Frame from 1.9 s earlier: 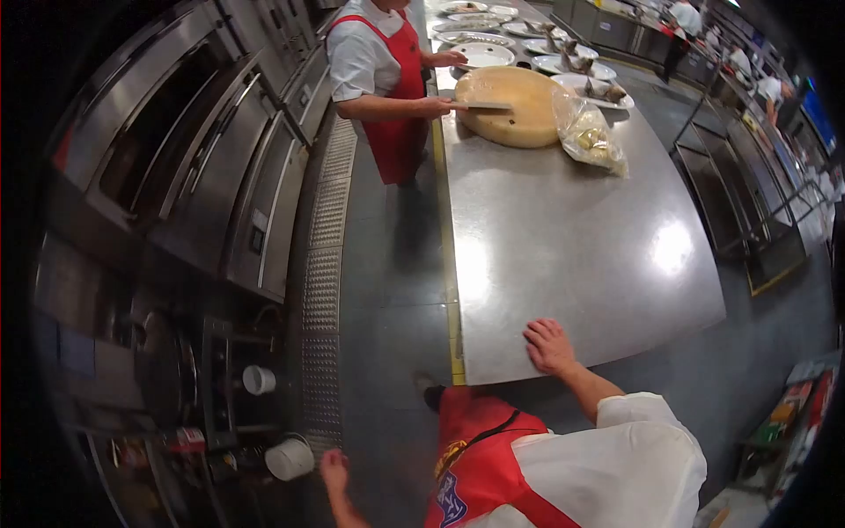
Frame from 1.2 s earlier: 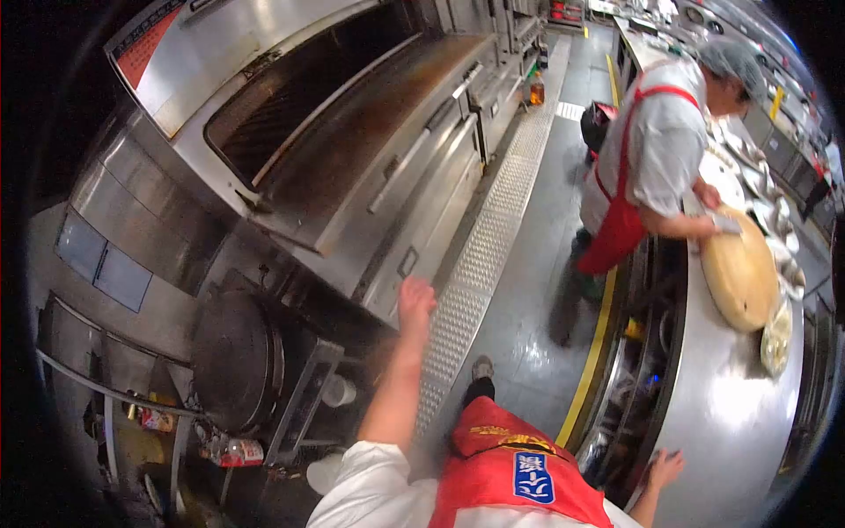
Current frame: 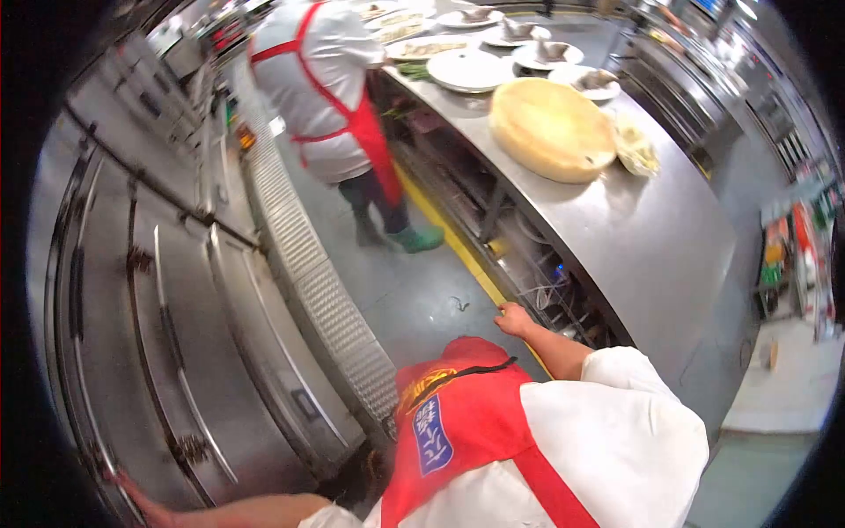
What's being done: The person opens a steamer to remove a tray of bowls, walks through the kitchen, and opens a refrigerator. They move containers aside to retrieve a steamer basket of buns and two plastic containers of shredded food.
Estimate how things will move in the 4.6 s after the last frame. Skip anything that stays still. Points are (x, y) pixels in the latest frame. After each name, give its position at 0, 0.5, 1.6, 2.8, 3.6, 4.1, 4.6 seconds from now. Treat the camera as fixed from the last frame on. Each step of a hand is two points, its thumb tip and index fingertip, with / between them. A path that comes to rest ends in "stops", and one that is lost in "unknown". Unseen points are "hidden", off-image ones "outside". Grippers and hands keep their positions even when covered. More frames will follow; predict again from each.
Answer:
upper steel steamer door with bar handle: (112, 343) (164, 473) stops
lower steel steamer door with bar handle: (201, 350) (201, 350) (206, 391) (314, 345) stops
metal bowl-lifting tongs: (503, 308) (542, 295) hidden (420, 308) (180, 440) stops
right hand: (499, 320)/(504, 308) (526, 316)/(531, 311) (539, 296)/(537, 298) (440, 311)/(446, 309) (190, 420)/(198, 423) (200, 420)/(207, 422) (199, 414)/(209, 418)

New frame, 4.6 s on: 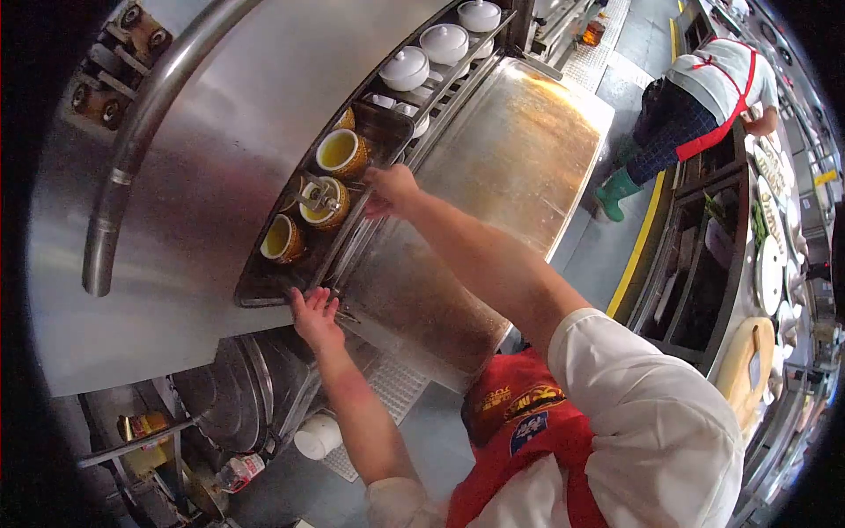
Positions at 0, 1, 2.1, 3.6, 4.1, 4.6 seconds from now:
lower steel steamer door with bar handle: (482, 211) (482, 211) (477, 216) (405, 223) hidden hidden
left hand: (294, 289)/(303, 291) (303, 289)/(308, 291) (403, 316)/(411, 319) (582, 339)/(574, 321) unknown
right hand: (367, 175)/(370, 191) (375, 175)/(382, 174) (568, 207)/(564, 212) (506, 109)/(484, 118) unknown

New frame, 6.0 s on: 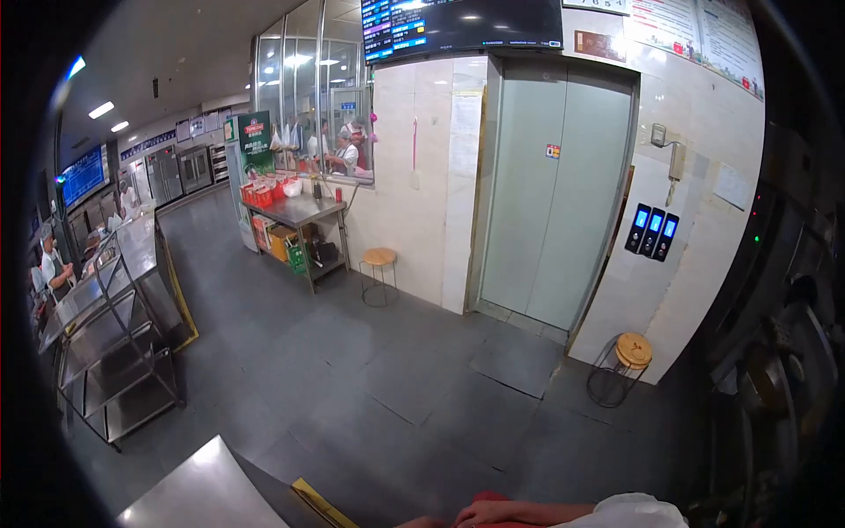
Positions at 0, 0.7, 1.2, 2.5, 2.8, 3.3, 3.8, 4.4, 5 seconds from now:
left hand: (472, 509)/(470, 509) (289, 409)/(294, 409) (206, 361)/(211, 365) (70, 388)/(71, 390) unknown
right hand: outside/(457, 524) (297, 408)/(300, 414) (212, 356)/(216, 356) (70, 387)/(73, 387) unknown

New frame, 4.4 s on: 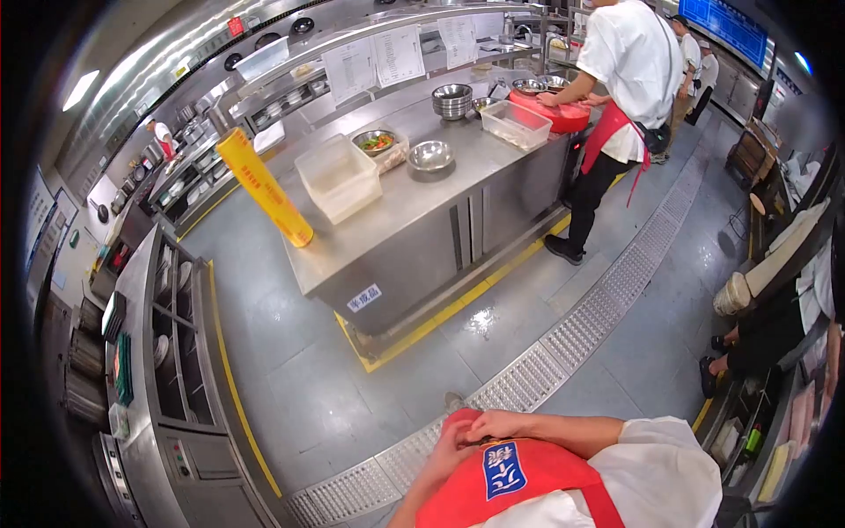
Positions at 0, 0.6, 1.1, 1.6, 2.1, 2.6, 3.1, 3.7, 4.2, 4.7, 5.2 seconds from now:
left hand: (477, 449)/(471, 425) (463, 248)/(460, 246) (461, 182)/(455, 188) (449, 186)/(445, 193) (451, 187)/(449, 194) (448, 183)/(446, 190) (450, 183)/(445, 188) (453, 175)/(451, 179) (453, 174)/(452, 179) (452, 182)/(451, 187) (450, 185)/(449, 189)
right hand: (469, 439)/(474, 445) (456, 228)/(457, 236) (441, 172)/(447, 179) (440, 184)/(455, 185) (440, 174)/(446, 175) (443, 182)/(448, 184) (444, 174)/(446, 177) (449, 169)/(464, 171) (458, 175)/(465, 175) (452, 177)/(458, 178) (449, 173)/(458, 172)

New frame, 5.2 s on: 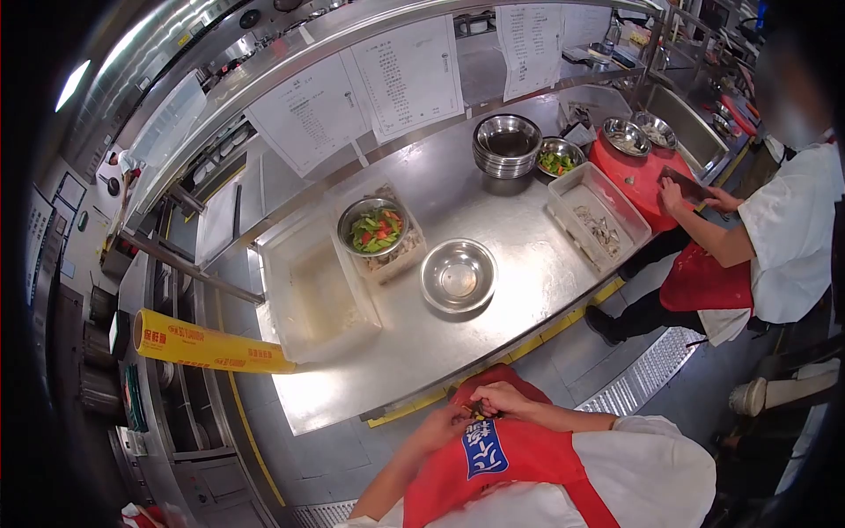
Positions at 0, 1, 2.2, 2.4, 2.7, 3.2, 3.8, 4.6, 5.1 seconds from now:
left hand: (470, 421)/(469, 417) (472, 419)/(472, 414) (472, 431)/(465, 425) (486, 425)/(476, 422) (490, 421)/(484, 418) (501, 428)/(496, 426) (490, 436)/(488, 436) (463, 434)/(457, 432) (469, 416)/(461, 412)
right hand: (473, 397)/(487, 402) (473, 402)/(482, 409) (455, 426)/(472, 423) (471, 417)/(477, 418) (490, 391)/(490, 396) (500, 393)/(500, 399) (479, 421)/(491, 425) (455, 430)/(467, 432) (458, 390)/(458, 398)

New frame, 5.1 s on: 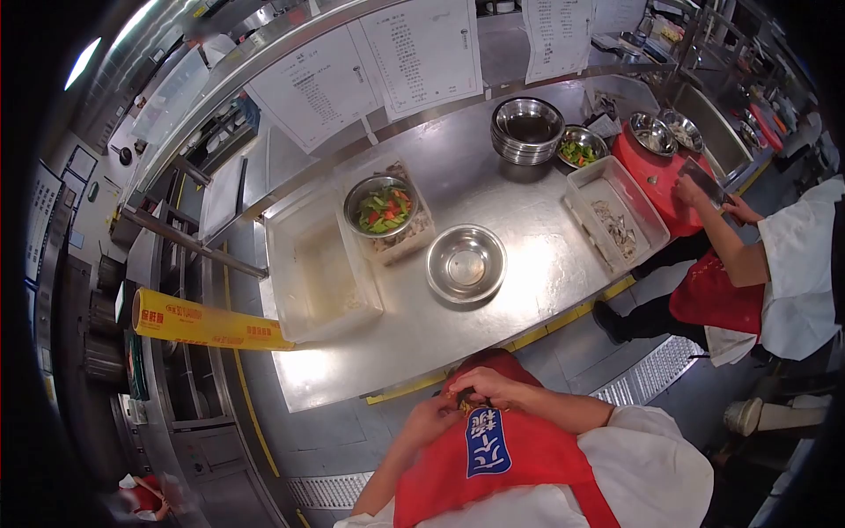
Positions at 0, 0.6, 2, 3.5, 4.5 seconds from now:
left hand: (462, 414)/(455, 408) (463, 411)/(457, 409) (448, 414)/(446, 405) (492, 463)/(491, 454) (662, 500)/(655, 492)
right hand: (454, 386)/(453, 394) (468, 384)/(466, 382) (445, 395)/(450, 401) (512, 450)/(505, 453) (671, 491)/(666, 501)

